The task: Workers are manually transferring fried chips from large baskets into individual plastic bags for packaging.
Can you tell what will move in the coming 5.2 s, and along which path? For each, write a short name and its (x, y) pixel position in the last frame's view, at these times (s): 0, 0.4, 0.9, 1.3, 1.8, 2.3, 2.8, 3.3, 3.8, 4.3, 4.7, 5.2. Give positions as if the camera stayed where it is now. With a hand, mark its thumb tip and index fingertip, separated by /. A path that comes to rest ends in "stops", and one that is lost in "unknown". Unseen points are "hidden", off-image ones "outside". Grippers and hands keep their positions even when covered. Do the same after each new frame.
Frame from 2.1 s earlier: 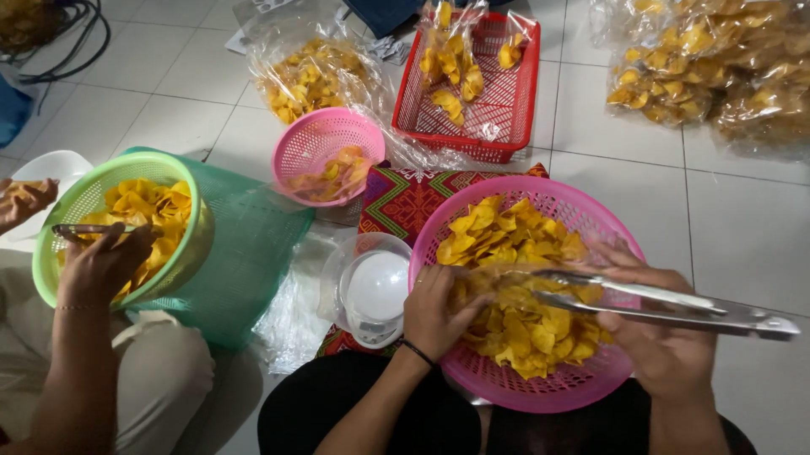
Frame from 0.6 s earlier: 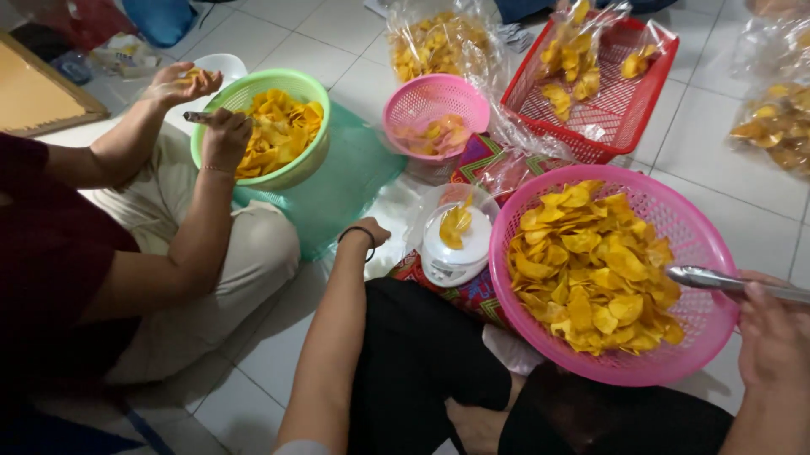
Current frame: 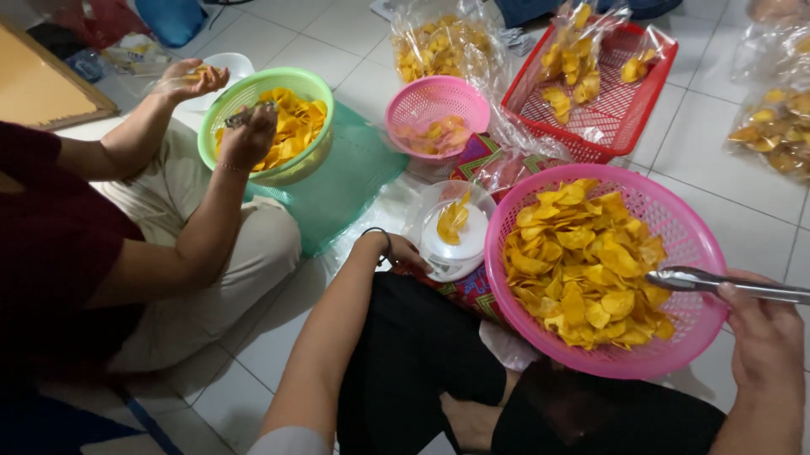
metal tongs: (732, 286) (747, 290) (742, 283) (737, 282) (755, 286) (725, 287) (752, 290) (750, 293) outside outside outside outside
small clear plastic bag of chips: (454, 216) (454, 216) (454, 216) (454, 216) (454, 216) (454, 216) (454, 216) (463, 213) (567, 240) (603, 258) (607, 267) (607, 277)
yellow fried chip: hidden hidden hidden hidden hidden hidden hidden hidden (752, 188) (746, 224) (705, 255) (682, 276)
left hand: (428, 271)/(414, 273) (427, 269)/(416, 272) (423, 262)/(411, 250) (425, 265)/(418, 253) (382, 198)/(378, 196) (400, 184)/(397, 176) (409, 187)/(407, 182) (473, 231)/(451, 200) (558, 281)/(539, 254) (578, 290)/(561, 256) (581, 291)/(566, 257) (586, 297)/(572, 261)
right hand: (730, 293)/(736, 275) (728, 294)/(736, 275) (725, 289)/(734, 268) (724, 288)/(735, 268) (714, 287)/(745, 265) (689, 288)/(701, 270) (713, 286)/(726, 273) (714, 288)/(724, 277) outside outside outside outside

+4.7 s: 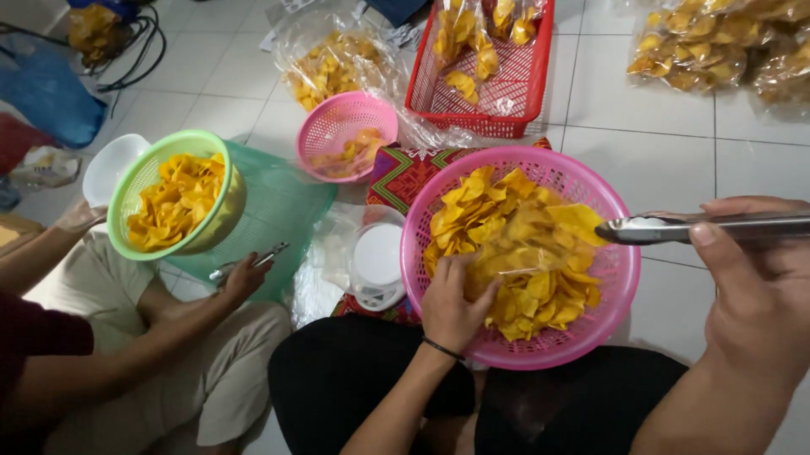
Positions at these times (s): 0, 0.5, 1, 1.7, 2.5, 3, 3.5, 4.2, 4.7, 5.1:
metal tongs: (706, 227) (703, 230) (714, 236) (662, 236) (697, 254) (674, 224) (661, 205) (623, 214) (622, 212) (635, 210)
small clear plastic bag of chips: (513, 253) (512, 263) (508, 261) (505, 261) (457, 217) (358, 223) (369, 229) stops
yellow fried chip: (577, 224) (559, 252) (548, 252) hidden hidden hidden hidden hidden hidden hidden
left hand: (496, 283)/(473, 254) (500, 288)/(477, 257) (497, 287)/(472, 258) (499, 290)/(474, 255) (452, 250)/(424, 223) (362, 237)/(328, 225) (361, 285)/(356, 280) (371, 288)/(359, 289) stops
right hand: (704, 233)/(727, 208) (669, 238)/(696, 210) (681, 247)/(705, 222) (601, 261)/(613, 230) (707, 281)/(732, 225) unknown

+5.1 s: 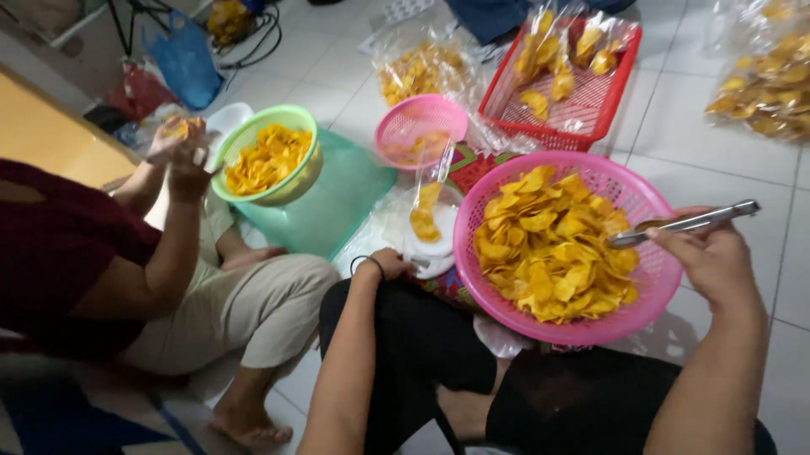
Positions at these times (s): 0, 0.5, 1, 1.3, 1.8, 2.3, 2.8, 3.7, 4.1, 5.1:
metal tongs: (683, 224) (644, 227) (551, 243) (506, 273) (535, 234) (583, 221) (617, 216) (622, 222) (615, 225) (760, 216)
small clear plastic bag of chips: (428, 203) (428, 203) (428, 203) (428, 203) (424, 196) (433, 194) (460, 210) (531, 231) (531, 230) (539, 227)
left hand: (413, 268)/(400, 269) (358, 236)/(350, 231) (355, 225)/(344, 217) (354, 219)/(346, 210) (417, 199)/(407, 181) (431, 214)/(413, 183) (472, 228)/(452, 206) (518, 274)/(504, 234) (516, 271)/(501, 231) (524, 269)/(510, 226)
right hand: (661, 239)/(677, 218) (617, 242)/(634, 230) (540, 269)/(557, 237) (496, 290)/(502, 256) (522, 249)/(534, 217) (564, 241)/(602, 208) (585, 231)/(612, 197) (596, 244)/(599, 230) (593, 248)/(600, 230) (705, 212)/(738, 196)

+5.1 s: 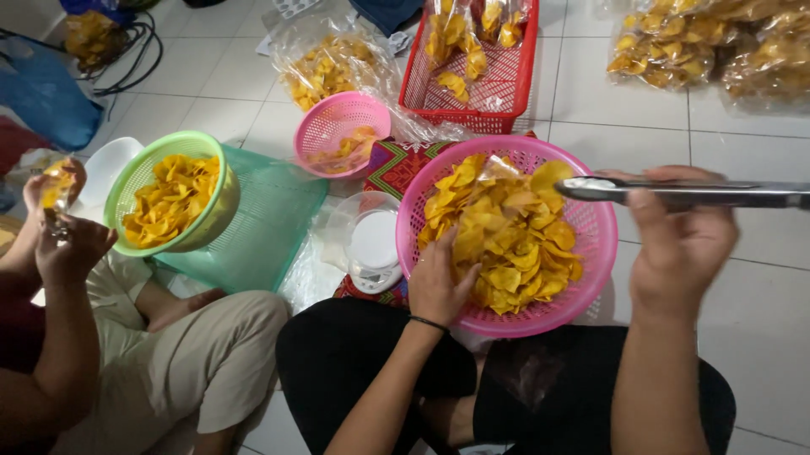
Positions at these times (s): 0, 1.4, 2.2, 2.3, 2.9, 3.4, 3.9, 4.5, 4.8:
metal tongs: (683, 192) (695, 224) (680, 222) (681, 223) (633, 242) (643, 246) stops
small clear plastic bag of chips: (481, 221) (432, 216) (376, 231) stops
left hand: (475, 268)/(452, 228) (414, 189)/(413, 178) (342, 193)/(341, 190) (317, 215)/(317, 220) (376, 287)/(362, 289) (379, 283)/(366, 289) (381, 284)/(366, 283) stops
right hand: (633, 194)/(660, 174) (705, 224)/(710, 219) (706, 223)/(703, 218) (709, 222)/(702, 219) (647, 244)/(626, 230) (652, 254)/(628, 235) stops

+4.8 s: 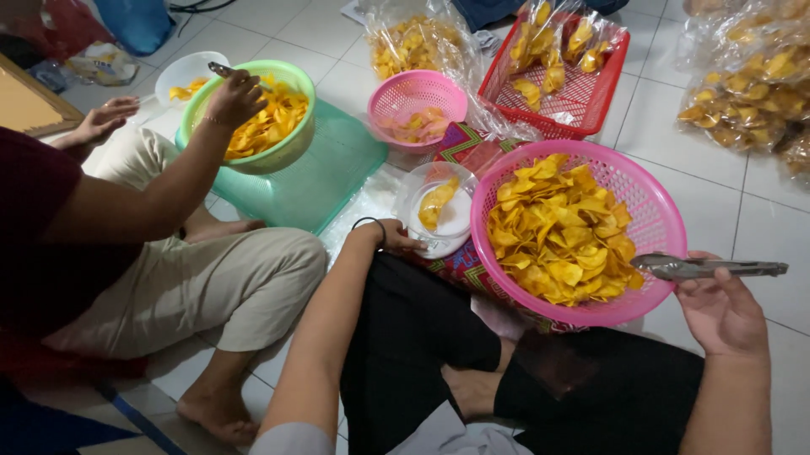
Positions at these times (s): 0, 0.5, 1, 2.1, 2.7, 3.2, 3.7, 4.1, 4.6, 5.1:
metal tongs: (709, 268) (710, 270) (708, 270) (717, 271) (722, 273) (726, 271) (728, 273) (725, 275) (722, 271) (724, 229)
left hand: (423, 249)/(404, 250) (425, 246)/(402, 247) (420, 250)/(402, 246) (425, 246)/(402, 249) (423, 245)/(403, 223) (419, 247)/(407, 216) (398, 228)/(396, 220) (395, 188)/(399, 202) (401, 208)/(401, 198) (444, 203)/(434, 184)
right hand: (721, 273)/(694, 253) (725, 278)/(697, 256) (721, 276)/(692, 256) (733, 280)/(701, 253) (744, 286)/(707, 255) (748, 284)/(713, 253) (750, 285)/(712, 254) (747, 285)/(711, 256) (744, 282)/(712, 254) (701, 243)/(717, 218)

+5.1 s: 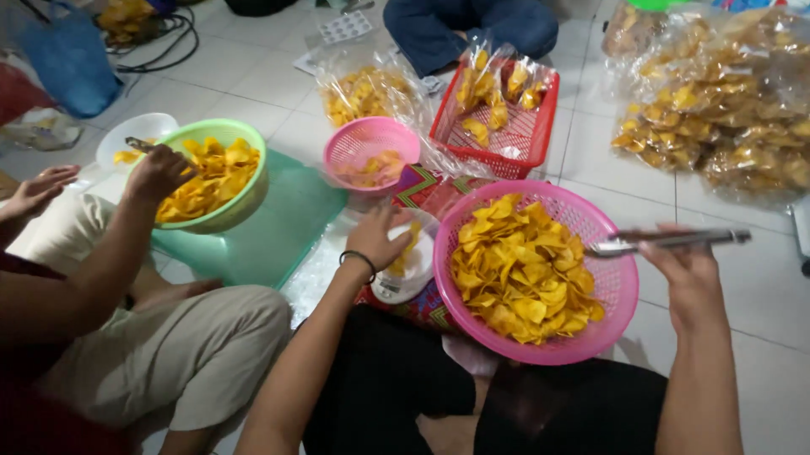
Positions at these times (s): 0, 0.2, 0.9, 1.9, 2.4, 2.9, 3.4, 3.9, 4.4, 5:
metal tongs: (667, 240) (623, 208) (586, 225) (568, 228) (558, 236) (558, 237) (558, 234) (580, 223) (572, 230) (567, 238)
small clear plastic bag of chips: (405, 246) (413, 223) (394, 197) (511, 242) (499, 226) (498, 226) (499, 224) (506, 218) (504, 223) (501, 230)
left hand: (408, 236)/(395, 218) (424, 242)/(408, 218) (405, 212)/(395, 200) (498, 255)/(497, 231) (485, 245)/(483, 225) (490, 249)/(482, 222) (491, 244)/(486, 221) (493, 246)/(487, 223) stops
right hand: (649, 255)/(659, 230) (603, 229)/(621, 193) (568, 240)/(575, 215) (548, 250)/(550, 245) (545, 249)/(550, 243) (544, 250)/(550, 240) (545, 247)/(553, 239) (561, 239)/(574, 216) (556, 244)/(562, 225) (550, 252)/(558, 230)

